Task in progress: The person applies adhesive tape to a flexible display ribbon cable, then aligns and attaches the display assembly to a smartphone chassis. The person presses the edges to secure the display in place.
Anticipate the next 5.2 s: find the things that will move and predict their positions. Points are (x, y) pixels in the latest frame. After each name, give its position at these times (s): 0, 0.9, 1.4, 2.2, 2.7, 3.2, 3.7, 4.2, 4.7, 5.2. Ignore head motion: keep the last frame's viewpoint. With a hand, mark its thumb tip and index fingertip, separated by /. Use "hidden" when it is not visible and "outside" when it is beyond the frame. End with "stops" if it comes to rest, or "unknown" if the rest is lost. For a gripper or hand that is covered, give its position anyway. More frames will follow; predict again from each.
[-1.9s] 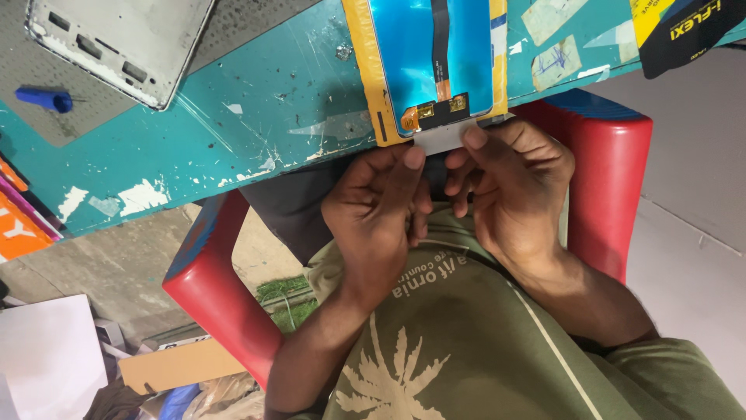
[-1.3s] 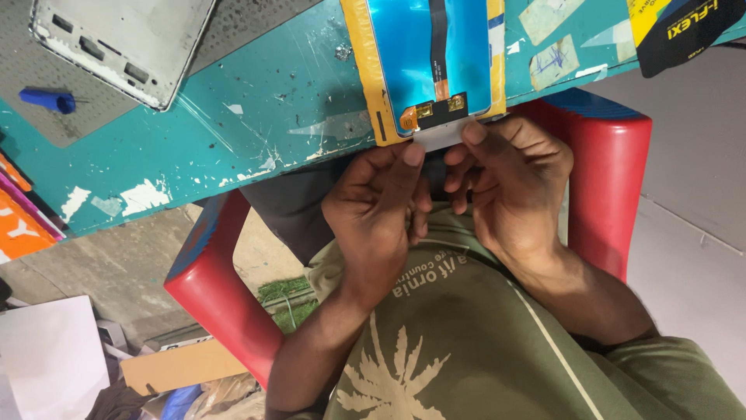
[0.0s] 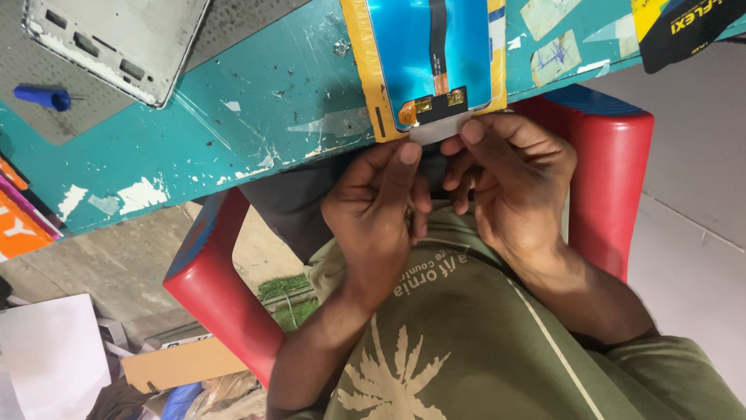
phone display with blue backing and white bezel: (428, 37) (428, 37) (428, 37) (419, 27) (418, 27) (421, 26) (419, 22) (421, 23) (421, 11) outside
strip of translucent adhesive tape: (441, 128) (442, 129) (442, 129) (436, 128) (436, 124) (439, 116) (432, 112) (427, 108) (426, 98) (426, 98)
left hand: (407, 155)/(419, 143) (394, 162)/(413, 145) (420, 156)/(400, 131) (416, 133)/(394, 94) (420, 130)/(405, 105) (416, 125)/(408, 110) (415, 119)/(399, 96) (415, 118)/(397, 97) (413, 103)/(399, 90) (402, 94)/(383, 91)
right hand: (483, 129)/(469, 134) (485, 135)/(469, 135) (470, 150)/(508, 107) (446, 128)/(478, 87) (448, 130)/(475, 89) (453, 127)/(475, 93) (443, 129)/(483, 91) (447, 121)/(484, 95) (442, 106)/(492, 94) (447, 80)/(498, 75)

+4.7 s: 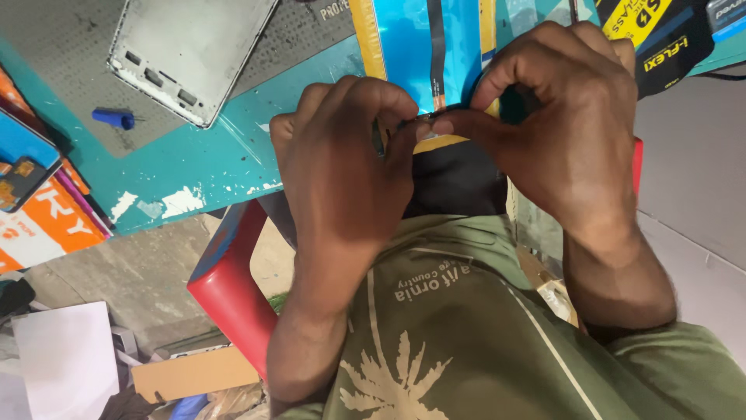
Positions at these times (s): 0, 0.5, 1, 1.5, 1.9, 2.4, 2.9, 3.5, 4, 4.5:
phone display with blue backing and white bezel: (428, 42) (421, 35) (425, 28) (424, 22) (430, 20) (431, 15) (428, 15) (421, 10) (419, 5) (439, 3)
strip of translucent adhesive tape: (431, 119) (431, 123) (435, 125) (437, 123) (444, 120) (447, 119) (434, 125) (441, 123) (443, 119) (452, 131)
left hand: (419, 124)/(407, 112) (410, 115)/(392, 113) (411, 119)/(383, 117) (418, 106)/(381, 107) (416, 108)/(381, 104) (428, 107)/(380, 99) (422, 106)/(380, 102) (423, 110)/(381, 100) (441, 111)/(368, 37) (335, 11)/outside
right hand: (447, 126)/(493, 117) (451, 103)/(499, 100) (461, 98)/(506, 95) (457, 95)/(503, 93) (470, 85)/(500, 66) (462, 81)/(499, 63) (434, 106)/(500, 60) (455, 91)/(504, 57) (463, 82)/(490, 37) (484, 51)/(505, 10)

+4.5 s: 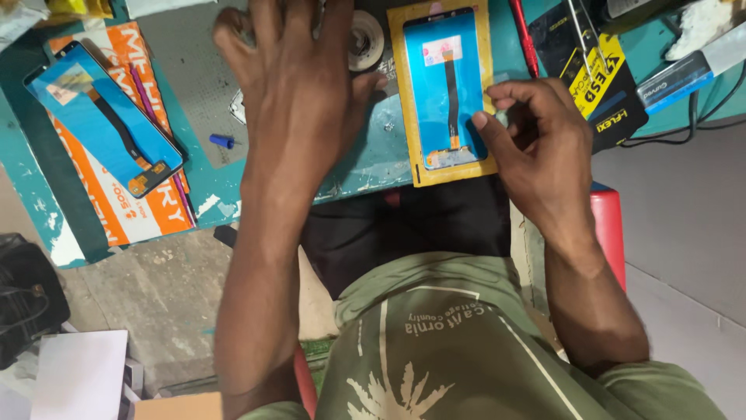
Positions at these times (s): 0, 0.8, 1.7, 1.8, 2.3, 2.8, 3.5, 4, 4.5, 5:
phone display with blue backing and white bezel: (445, 86) (445, 86) (445, 86) (445, 86) (445, 86) (445, 86) (445, 86) (446, 70) (443, 71) (455, 72)
silver smartphone chassis: (280, 76) (280, 76) (349, 125) (377, 164) (383, 282) (360, 266) (415, 167) (410, 167) (399, 168) (377, 175)
roll of adhesive tape: (359, 41) hidden hidden hidden hidden hidden outside stops
right hand: (477, 115)/(491, 90) (475, 115)/(489, 93) (436, 173)/(389, 112) (453, 172)/(383, 134) (418, 207)/(344, 244) (522, 173)/(454, 176) (479, 127)/(496, 68) (476, 73)/(487, 26) (466, 124)/(488, 53) (511, 115)/(517, 63)

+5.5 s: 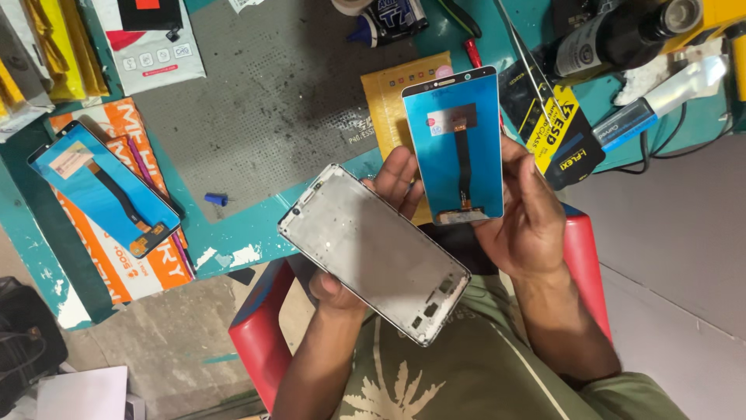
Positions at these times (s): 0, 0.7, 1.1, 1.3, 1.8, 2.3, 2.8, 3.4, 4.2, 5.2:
phone display with blue backing and white bezel: (456, 146) (489, 200) (502, 214) (552, 213) (575, 346) (595, 292) (510, 401) outside outside (434, 403)
silver smartphone chassis: (373, 253) (392, 333) (377, 363) (304, 343) (279, 354) (282, 380) (289, 386) (292, 380) stops
strip of translucent adhesive tape: (463, 217) (473, 256) (480, 272) (504, 277) (511, 304) (520, 336) hidden hidden hidden hidden
left hand: (326, 286)/(371, 173) (381, 283)/(421, 220) (362, 345)/(380, 267) outside/(276, 278) outside/(244, 290) outside/(248, 294) outside/(249, 305) outside/(256, 306) outside/(250, 313) outside/(256, 317)
right hand: (536, 159)/(479, 136) (547, 213)/(479, 185) (566, 223)/(470, 201) (611, 243)/(499, 191) (610, 408)/(550, 243) (648, 332)/(535, 229) (541, 419)/(554, 342) outside/(519, 370) outside/(484, 363) (472, 412)/(474, 350)

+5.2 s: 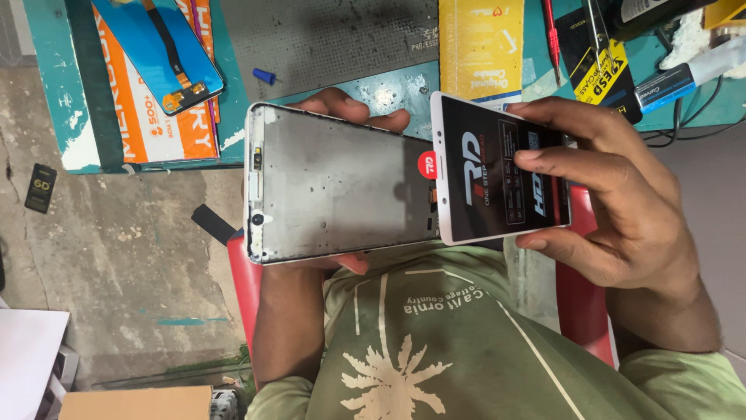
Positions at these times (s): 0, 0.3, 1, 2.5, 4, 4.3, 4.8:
phone display with blue backing and white bezel: (502, 169) (506, 165) (473, 188) (430, 100) (412, 117) (412, 121) (410, 124)
silver smartphone chassis: (344, 184) (350, 181) (375, 174) (400, 109) (402, 132) stops
left hand: (357, 276)/(320, 109) (362, 273)/(325, 123) (340, 190)/(352, 89) (423, 155)/(371, 67) (422, 179)/(383, 69) (421, 192)/(381, 67) (422, 197)/(382, 69)
right hand: (513, 242)/(534, 153) (512, 238)/(536, 150) (487, 255)/(497, 170) (479, 188)/(468, 100) (440, 210)/(434, 114) (441, 219)/(436, 123) (438, 224)/(430, 126)

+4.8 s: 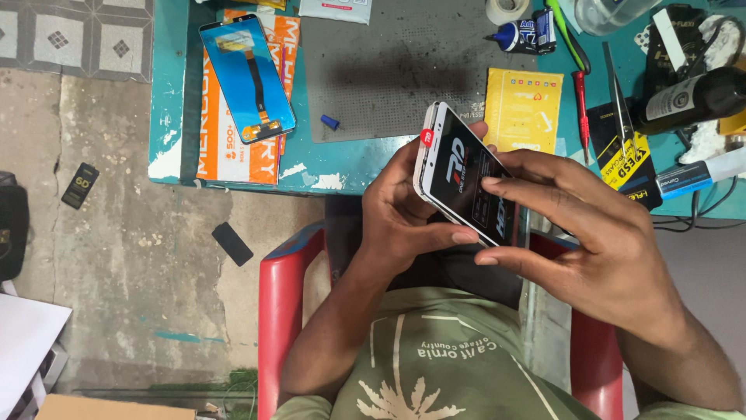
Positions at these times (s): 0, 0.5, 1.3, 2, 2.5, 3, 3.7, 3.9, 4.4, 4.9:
phone display with blue backing and white bezel: (469, 177) (466, 178) (459, 176) (430, 165) (424, 197) (458, 274) (447, 243) (462, 289) (464, 296) (448, 299)
silver smartphone chassis: (458, 186) (460, 184) (456, 182) (428, 169) (424, 201) (457, 279) (446, 249) (460, 296) (460, 302) (445, 305)
left hand: (471, 240)/(446, 128) (472, 242)/(447, 127) (467, 238)/(445, 134) (415, 210)/(415, 117) (343, 222)/(388, 123) (354, 254)/(434, 176) (354, 264)/(413, 177) (365, 266)/(423, 178) (382, 292)/(424, 191) (390, 326)/(401, 210)
right hand: (484, 266)/(491, 182) (481, 263)/(487, 183) (471, 263)/(476, 180) (447, 260)/(451, 170) (535, 303)/(584, 301) (561, 335)/(593, 375) (538, 402)/(619, 414) (523, 412)/outside (552, 381)/outside (516, 372)/(598, 401)

